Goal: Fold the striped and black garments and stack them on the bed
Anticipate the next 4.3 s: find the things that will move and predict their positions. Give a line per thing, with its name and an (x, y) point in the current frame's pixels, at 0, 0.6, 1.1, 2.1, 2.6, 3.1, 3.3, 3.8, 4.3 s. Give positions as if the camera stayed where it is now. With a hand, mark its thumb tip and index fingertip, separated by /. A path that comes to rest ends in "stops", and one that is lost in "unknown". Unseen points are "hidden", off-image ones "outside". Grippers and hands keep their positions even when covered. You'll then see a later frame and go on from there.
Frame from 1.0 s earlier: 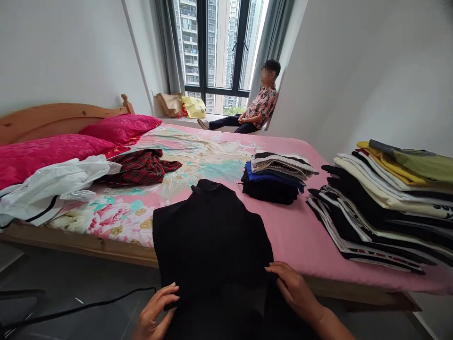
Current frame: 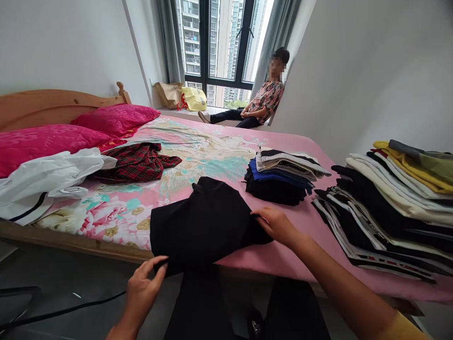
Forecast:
black garment: (204, 225) (204, 221) (207, 224) (204, 225) (204, 224) (205, 225) (207, 225) (265, 296) (405, 212)
left hand: (165, 264)/(166, 258) (171, 254)/(165, 254) (169, 256)/(165, 262) (171, 266)/(163, 279) (174, 269)/(167, 281) (175, 269)/(168, 266) (173, 272)/(165, 268) unknown
right hand: (259, 218)/(251, 215) (265, 224)/(264, 222) (263, 229)/(263, 227) (261, 229)/(268, 233) (265, 230)/(272, 238) (260, 230)/(266, 229) (260, 229)/(264, 227) (367, 327)/(342, 308) outside

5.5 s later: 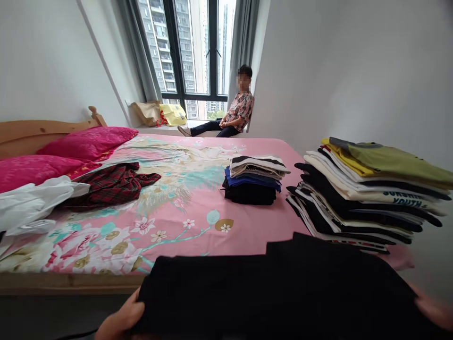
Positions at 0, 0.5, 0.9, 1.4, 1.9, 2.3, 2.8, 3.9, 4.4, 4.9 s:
black garment: hidden (200, 183) (189, 230) (193, 235) (194, 233) (186, 233) (187, 232) (186, 232) (186, 232) (188, 242)

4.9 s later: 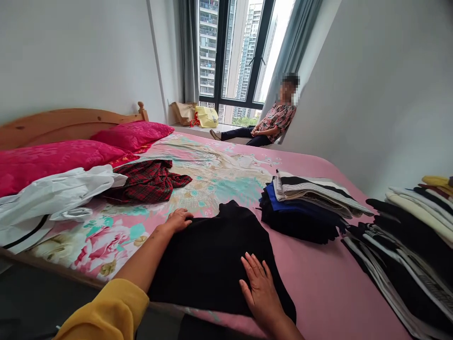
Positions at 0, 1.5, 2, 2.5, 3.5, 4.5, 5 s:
black garment: (218, 264) (216, 261) (219, 274) (223, 275) (227, 273) (233, 270) (233, 263)
left hand: (190, 220)/(193, 217) (186, 218)/(187, 217) (170, 245)/(180, 241) (189, 261)/(194, 245) (231, 259)/(242, 241) (271, 240)/(266, 235) (258, 230)/(259, 231)

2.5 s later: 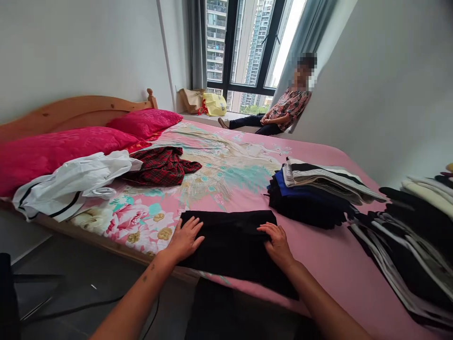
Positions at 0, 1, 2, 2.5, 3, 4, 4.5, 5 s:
black garment: (232, 247) (235, 245) (239, 242) (238, 238) (237, 236) (240, 238) (241, 242) (241, 242)
left hand: (202, 235)/(205, 222) (239, 235)/(249, 221) (277, 220)/(272, 216) (264, 212)/(266, 213) (267, 218)/(266, 209) (263, 216)/(269, 213) (272, 214)/(272, 212) (278, 223)/(277, 213)
right hand: (268, 241)/(258, 231) (262, 233)/(262, 217) (274, 226)/(270, 212) (272, 216)/(273, 206) (275, 208)/(271, 209) (284, 211)/(278, 206) (312, 247)/(308, 240) (322, 253)/(314, 248)

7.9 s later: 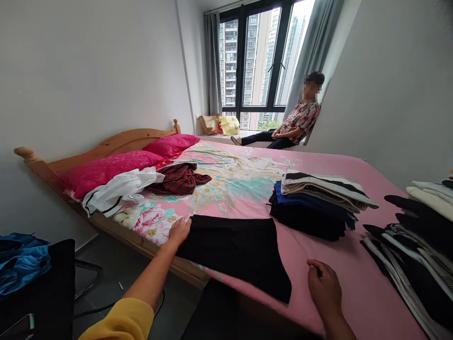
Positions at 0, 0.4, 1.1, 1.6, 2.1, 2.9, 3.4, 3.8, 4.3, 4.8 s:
black garment: (232, 251) (234, 251) (238, 248) (260, 250) (263, 249) (262, 249) (262, 249) (278, 244) outside (282, 252)
left hand: (191, 222)/(188, 220) (192, 224)/(182, 233) (204, 216)/(199, 218) (272, 235)/(266, 233) (269, 227)/(267, 224) (272, 267)/(274, 244) (237, 261)/(254, 250) (268, 240)/(272, 242) (235, 339)/(234, 333) (261, 266)/(257, 241)
right hand: (313, 268)/(308, 263) (313, 269)/(309, 264) (315, 265)/(309, 260) (319, 264)/(312, 259) (320, 263)/(313, 259) (318, 263)/(312, 259) (320, 270)/(315, 266) (285, 291)/(267, 285) outside/(293, 330) (332, 271)/(323, 249)

